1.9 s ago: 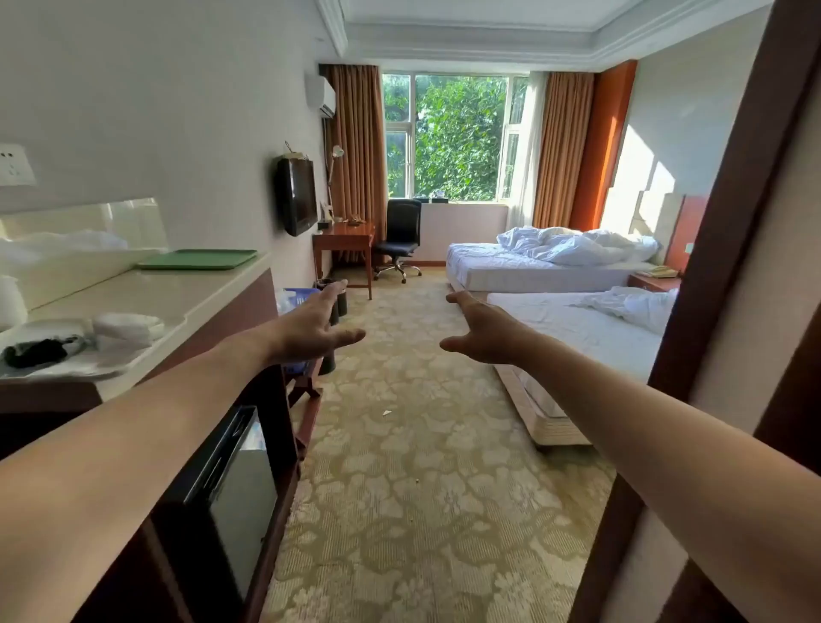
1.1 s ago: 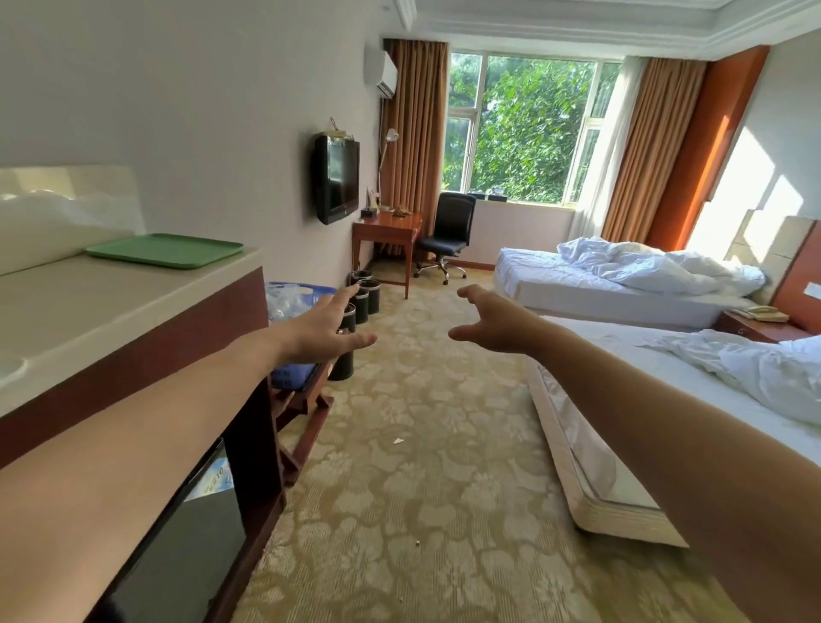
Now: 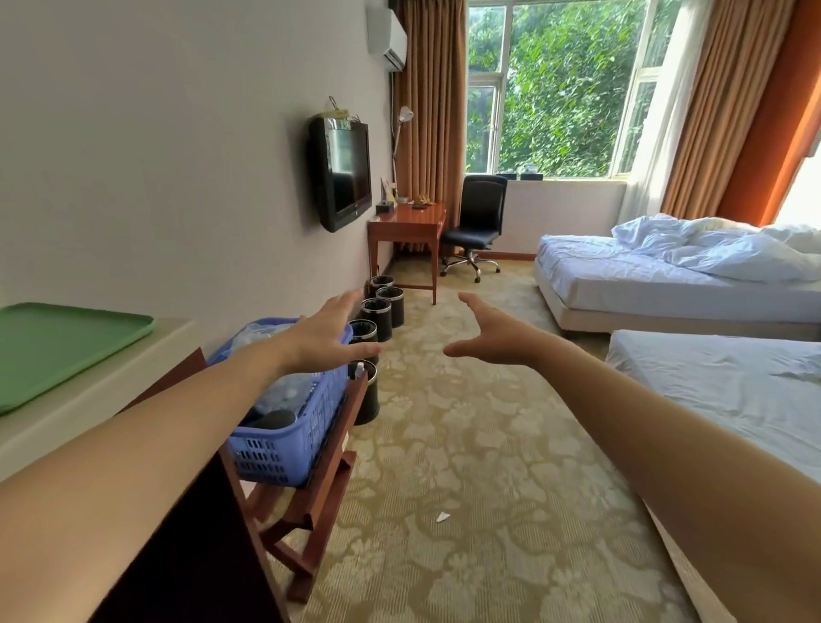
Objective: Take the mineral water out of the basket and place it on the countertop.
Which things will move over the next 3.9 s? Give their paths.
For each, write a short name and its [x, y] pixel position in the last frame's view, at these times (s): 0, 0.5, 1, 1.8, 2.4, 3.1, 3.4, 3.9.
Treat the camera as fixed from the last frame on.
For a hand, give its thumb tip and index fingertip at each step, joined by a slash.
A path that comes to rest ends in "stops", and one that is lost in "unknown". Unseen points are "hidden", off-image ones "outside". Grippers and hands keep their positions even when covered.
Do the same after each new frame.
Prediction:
left hand: [385, 347]/[366, 287] [402, 272]/[378, 237] [408, 266]/[382, 238] [391, 251]/[364, 226] [369, 240]/[341, 214] [330, 243]/[295, 225] [325, 242]/[290, 234] [332, 259]/[298, 256]
right hand: [441, 350]/[458, 290] [436, 271]/[437, 230] [431, 271]/[425, 235] [406, 263]/[399, 231] [382, 247]/[373, 219] [341, 250]/[319, 222] [335, 247]/[310, 224] [335, 264]/[307, 247]

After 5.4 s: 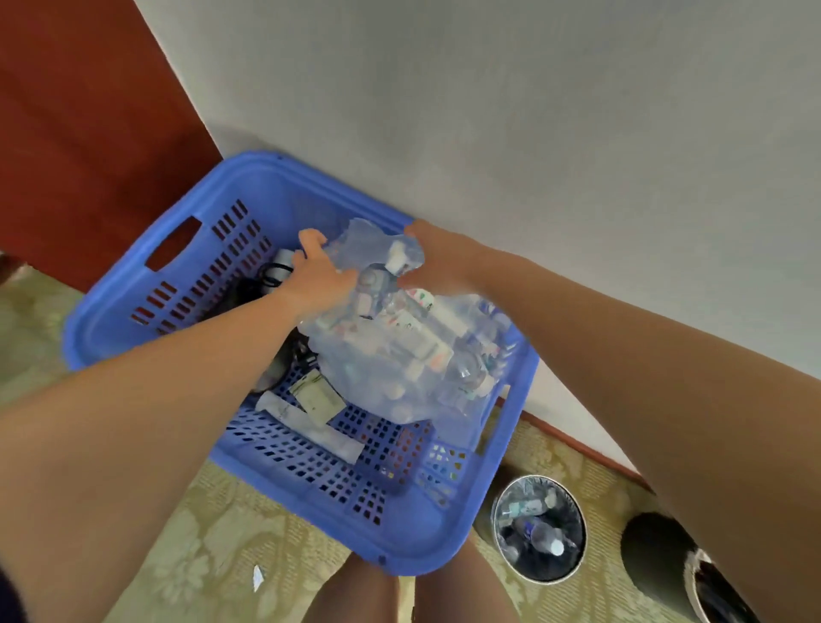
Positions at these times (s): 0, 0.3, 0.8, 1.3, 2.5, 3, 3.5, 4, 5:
translucent plastic bag: [398, 340] [403, 343] [400, 367] [401, 358] [382, 343] [361, 407] stops
clear water bottle with white cap: hidden hidden hidden [309, 256] [309, 256] [309, 256] [309, 256] [349, 271] [116, 227]
clear water bottle with white cap: hidden hidden hidden hidden hidden [415, 334] [415, 334] [415, 334] [350, 273]
left hand: [356, 270]/[328, 251] [353, 285]/[339, 278] [297, 310]/[303, 310] [307, 330]/[308, 357] [299, 363]/[302, 376] [317, 328]/[282, 307] [339, 366]/[335, 298] [349, 354]/[352, 303] [251, 335]/[222, 299]
right hand: [397, 279]/[405, 233] [369, 275]/[357, 214] [305, 313]/[297, 315] [363, 349]/[350, 364] [328, 338]/[321, 312] [237, 475]/[255, 431] [387, 306]/[404, 246] [387, 314]/[394, 276] [328, 257]/[351, 202]

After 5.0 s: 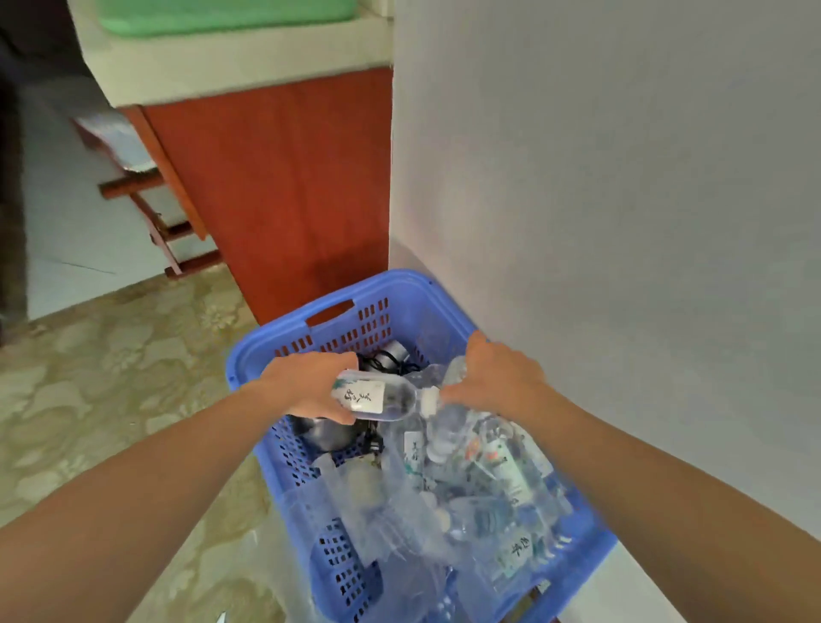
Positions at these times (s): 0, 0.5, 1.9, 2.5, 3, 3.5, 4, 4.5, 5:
clear water bottle with white cap: [372, 396] outside outside outside outside outside outside outside outside
clear water bottle with white cap: [452, 414] [143, 176] outside outside outside outside outside outside outside
left hand: [356, 420]/[350, 382] [93, 185]/[97, 200] outside outside outside outside outside outside outside
right hand: [439, 390]/[474, 353] [220, 201]/[226, 208] outside outside outside outside outside outside outside

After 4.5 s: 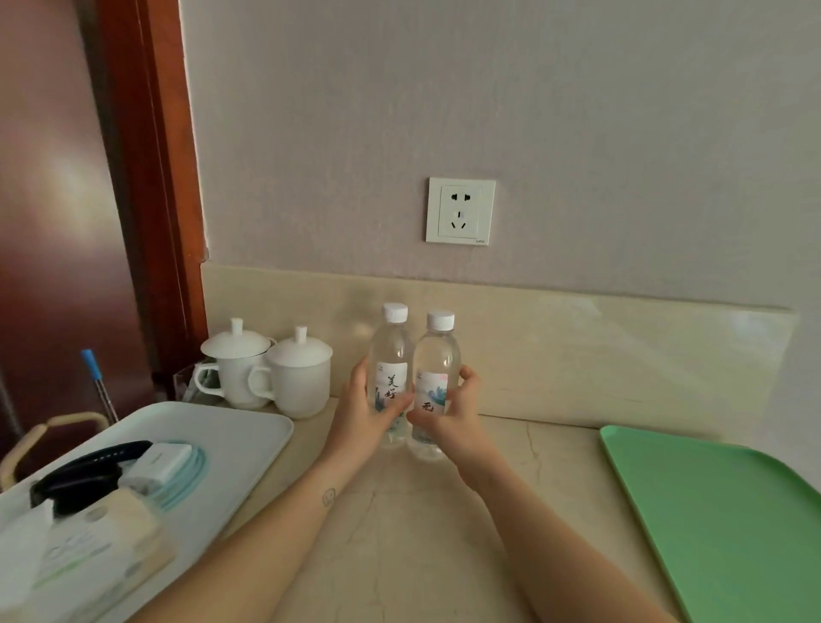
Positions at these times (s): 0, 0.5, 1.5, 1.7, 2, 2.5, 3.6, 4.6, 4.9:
clear water bottle with white cap: [391, 376] [376, 382] [365, 386] [363, 383] [359, 377] [357, 370] [355, 367] [326, 386] [326, 386]
clear water bottle with white cap: [434, 384] [425, 388] [416, 387] [413, 383] [408, 378] [402, 373] [398, 369] [394, 375] [394, 375]
left hand: [412, 397]/[381, 359] [400, 432]/[373, 374] [395, 426]/[365, 372] [393, 423]/[362, 371] [388, 417]/[358, 373] [383, 413]/[357, 368] [381, 408]/[357, 370] [433, 386]/[395, 307] [546, 417]/[520, 321]
right hand: [411, 417]/[444, 374] [414, 443]/[448, 404] [409, 433]/[442, 392] [408, 430]/[438, 392] [404, 425]/[433, 389] [399, 418]/[428, 389] [398, 414]/[425, 384] [424, 397]/[473, 350] [560, 429]/[610, 378]

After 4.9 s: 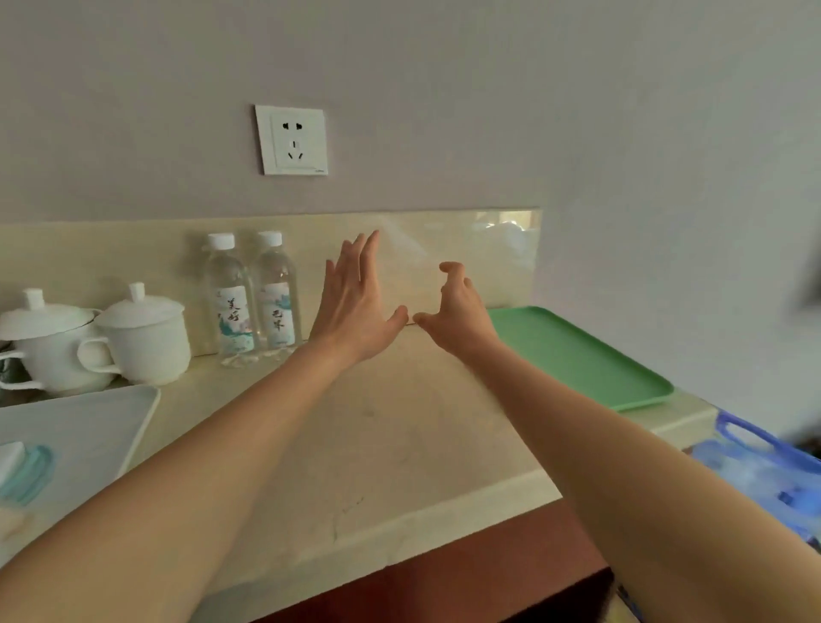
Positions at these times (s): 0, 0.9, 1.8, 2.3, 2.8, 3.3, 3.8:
left hand: [404, 304]/[370, 231] outside outside outside outside outside outside/[800, 298]
right hand: [415, 313]/[442, 267] outside outside outside outside outside outside

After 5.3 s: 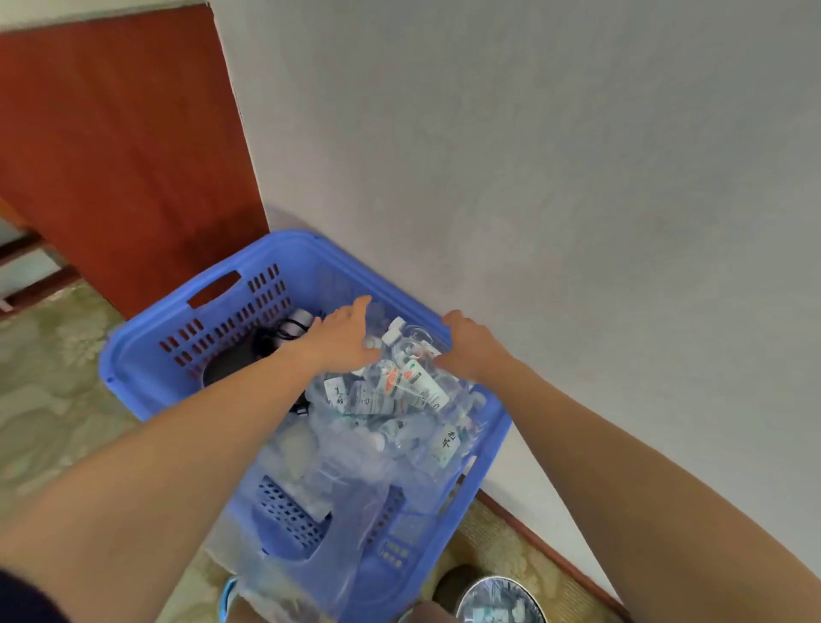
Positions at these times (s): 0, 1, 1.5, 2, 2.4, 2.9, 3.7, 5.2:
clear water bottle with white cap: [389, 383] [398, 371] [371, 319] [265, 199] [42, 140] outside hidden outside
clear water bottle with white cap: [423, 376] [428, 356] [417, 312] [332, 190] [136, 115] outside hidden outside
left hand: [381, 349]/[368, 294] [393, 364]/[364, 364] [386, 289]/[350, 286] [309, 155]/[273, 156] [97, 56]/[69, 69] outside unknown
right hand: [429, 355]/[446, 325] [422, 386]/[436, 352] [400, 331]/[427, 294] [313, 205]/[369, 164] [135, 139]/[207, 85] outside unknown

